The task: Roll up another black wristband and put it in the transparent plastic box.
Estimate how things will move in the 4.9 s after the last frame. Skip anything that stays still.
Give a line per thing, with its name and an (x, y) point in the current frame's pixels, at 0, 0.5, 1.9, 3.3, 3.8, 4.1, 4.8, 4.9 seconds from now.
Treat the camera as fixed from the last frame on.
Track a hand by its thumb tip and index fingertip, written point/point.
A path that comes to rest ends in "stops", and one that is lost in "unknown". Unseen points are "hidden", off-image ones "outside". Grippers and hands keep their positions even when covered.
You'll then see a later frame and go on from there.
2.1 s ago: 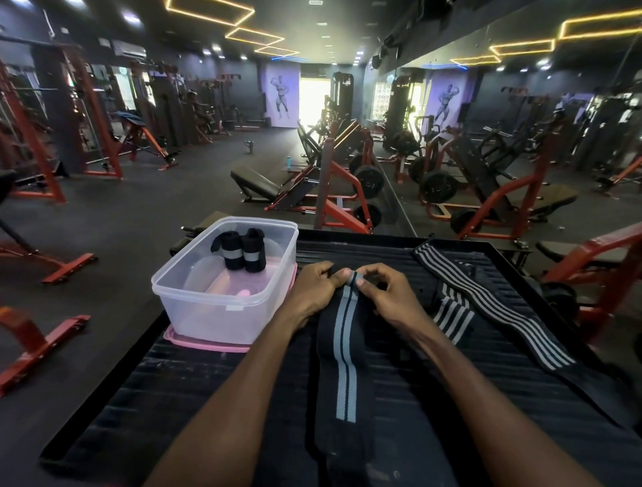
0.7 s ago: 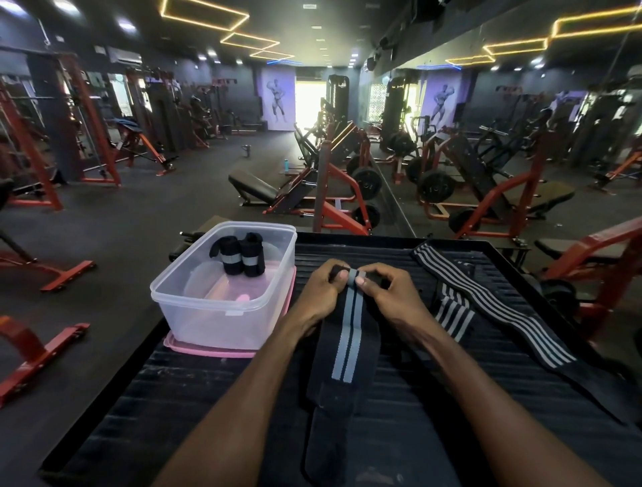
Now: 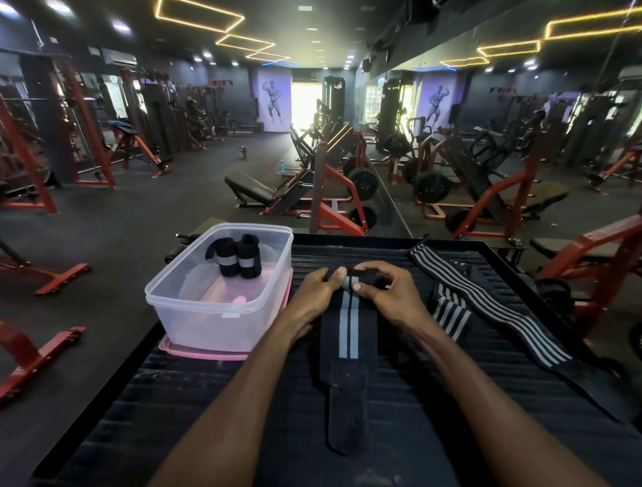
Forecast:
black wristband with two grey stripes: (348, 329) (345, 318) (349, 293) (348, 285) (354, 285) (355, 284) (344, 290) (339, 289)
left hand: (345, 269)/(348, 279) (339, 267)/(345, 276) (339, 276)/(344, 273) (345, 283)/(345, 276) (349, 280)/(349, 277) (351, 293)/(349, 273) (353, 309)/(338, 282) (350, 304)/(331, 280)
right hand: (354, 283)/(355, 271) (356, 285)/(355, 270) (351, 283)/(352, 277) (352, 279)/(350, 278) (352, 289)/(353, 279) (353, 293)/(352, 284) (356, 283)/(364, 269) (372, 279)/(379, 263)

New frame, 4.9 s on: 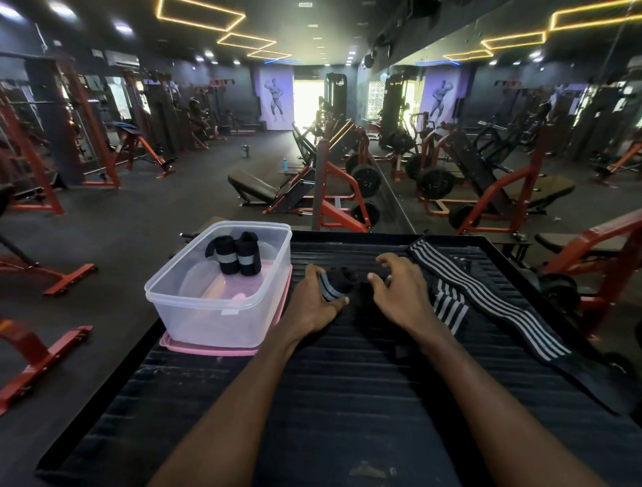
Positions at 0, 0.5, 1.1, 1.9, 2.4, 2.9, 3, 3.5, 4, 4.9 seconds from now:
black wristband with two grey stripes: (334, 284) (329, 285) (318, 285) (295, 290) (304, 283) (318, 273) stops
black wristband with two grey stripes: hidden (385, 288) (377, 283) (361, 287) (368, 283) (367, 283) (364, 287) (352, 283) (344, 286) (269, 219)
left hand: (347, 300)/(328, 276) (343, 298)/(323, 277) (339, 293)/(315, 278) (315, 298)/(296, 295) (331, 287)/(340, 298) (342, 283)/(353, 297) (350, 279)/(356, 297) (366, 283)/(359, 291) (335, 277)/(338, 294) (232, 216)/(239, 225)
right hand: (369, 275)/(377, 259) (387, 303)/(397, 273) (384, 280)/(374, 276) (344, 307)/(347, 291) (347, 295)/(351, 289) (349, 292)/(343, 286) (352, 292)/(339, 287) (338, 305)/(353, 282) (330, 301)/(340, 278) (251, 230)/(264, 208)

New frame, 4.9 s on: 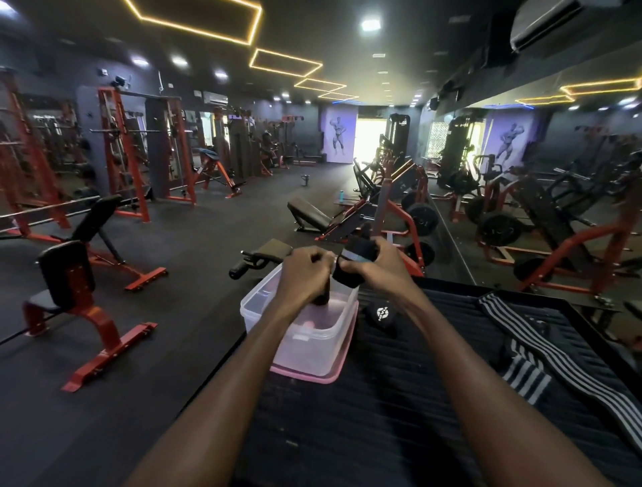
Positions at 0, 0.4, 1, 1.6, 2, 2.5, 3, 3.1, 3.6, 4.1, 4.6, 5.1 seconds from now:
black wristband with two grey stripes: (380, 314) (380, 314) (380, 314) (379, 313) (377, 313) (393, 303) (348, 273) (339, 274) (319, 290) (314, 295) (315, 296) (316, 300)
black wristband with two grey stripes: (355, 260) (299, 279) (290, 292) (295, 299) stops
left hand: (324, 254)/(328, 262) (282, 276)/(280, 277) (272, 285)/(270, 285) (293, 264)/(291, 265) (334, 269)/(336, 274) (337, 273)/(341, 278) (325, 265)/(331, 260) (316, 269)/(324, 266) (292, 278)/(290, 283) (293, 279)/(290, 281) (292, 279)/(289, 282) (333, 258)/(334, 266)
right hand: (338, 268)/(349, 249) (290, 290)/(298, 274) (287, 295)/(292, 287) (305, 258)/(307, 257) (365, 296)/(380, 293) (382, 286)/(381, 290) (334, 274)/(345, 257) (325, 280)/(337, 261) (314, 297)/(321, 284) (305, 294)/(319, 274) (310, 294)/(320, 279) (359, 261)/(358, 268)

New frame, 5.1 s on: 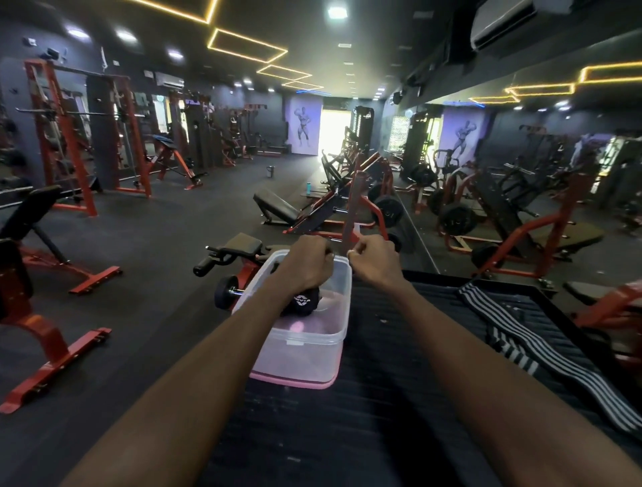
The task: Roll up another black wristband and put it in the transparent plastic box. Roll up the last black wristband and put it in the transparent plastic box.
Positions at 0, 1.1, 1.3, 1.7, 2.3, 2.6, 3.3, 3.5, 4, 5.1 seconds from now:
black wristband with four white stripes: (514, 350) (531, 374) (535, 378) (544, 381) (486, 402) (486, 438) (472, 424) (476, 428) stops
black wristband with four white stripes: (552, 351) (570, 367) (577, 371) (559, 360) (540, 362) stops
left hand: (327, 255)/(327, 263) (520, 356)/(500, 338) (519, 361)/(503, 348) (535, 373)/(522, 361) (458, 346)/(459, 352) (464, 363)/(465, 369) (435, 330)/(441, 325) (449, 336)/(457, 328) (451, 327)/(453, 328) (446, 326)/(451, 321)
right hand: (353, 257)/(353, 265) (556, 374)/(577, 365) (565, 369)/(580, 367) (558, 322)/(548, 320) (488, 364)/(481, 373) (474, 351)/(469, 347) (461, 320)/(461, 313) (458, 321)/(452, 323) (459, 325)/(461, 327) (460, 323)/(456, 320)

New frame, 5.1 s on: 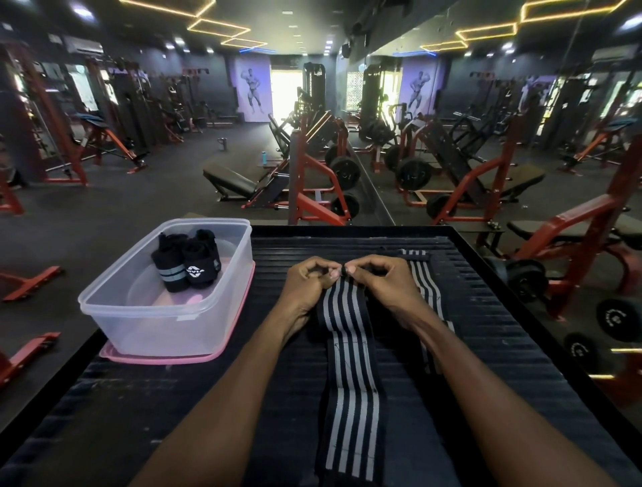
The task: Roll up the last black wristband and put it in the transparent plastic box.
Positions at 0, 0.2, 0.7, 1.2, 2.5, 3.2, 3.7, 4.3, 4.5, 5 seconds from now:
black wristband with four white stripes: (351, 370) (352, 369) (352, 369) (353, 368) (353, 367) (352, 367) (347, 365) (348, 355) (347, 353) (344, 349)
left hand: (339, 276)/(341, 270) (340, 273)/(343, 270) (343, 274)/(344, 268) (339, 269)/(339, 263) (344, 274)/(345, 263) (342, 265)/(344, 259) stops
right hand: (350, 270)/(346, 268) (350, 272)/(347, 268) (352, 274)/(350, 268) (364, 266)/(362, 260) (357, 274)/(351, 260) (353, 268)/(350, 258) (349, 269)/(346, 262) (353, 269)/(350, 257) (353, 270)/(350, 260) (350, 271)/(347, 263)

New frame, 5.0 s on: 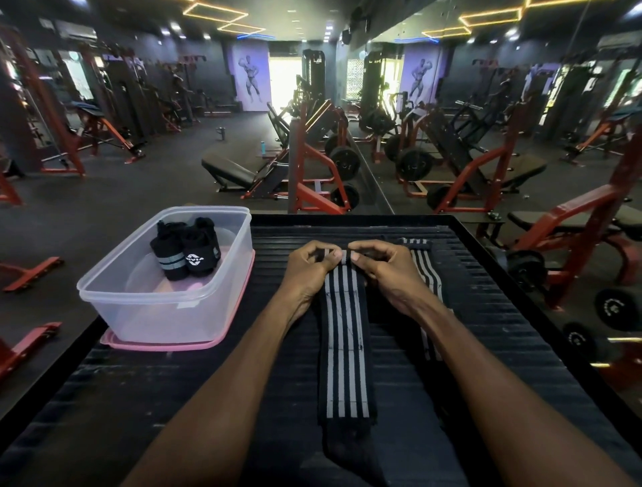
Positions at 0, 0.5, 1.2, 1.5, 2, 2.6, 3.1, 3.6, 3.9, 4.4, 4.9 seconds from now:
black wristband with four white stripes: (345, 336) (343, 326) (352, 324) (341, 318) (345, 308) (347, 301) (349, 297) (346, 292) (345, 287) (344, 282) (344, 268)
right hand: (351, 259)/(348, 251) (353, 254)/(349, 251) (356, 260)/(352, 246) (358, 249)/(349, 248) (356, 255)/(351, 244) (357, 255)/(352, 248) (356, 255)/(352, 248) (353, 261)/(351, 247) (352, 254)/(350, 251) (352, 252)/(360, 237) (355, 257)/(353, 251)

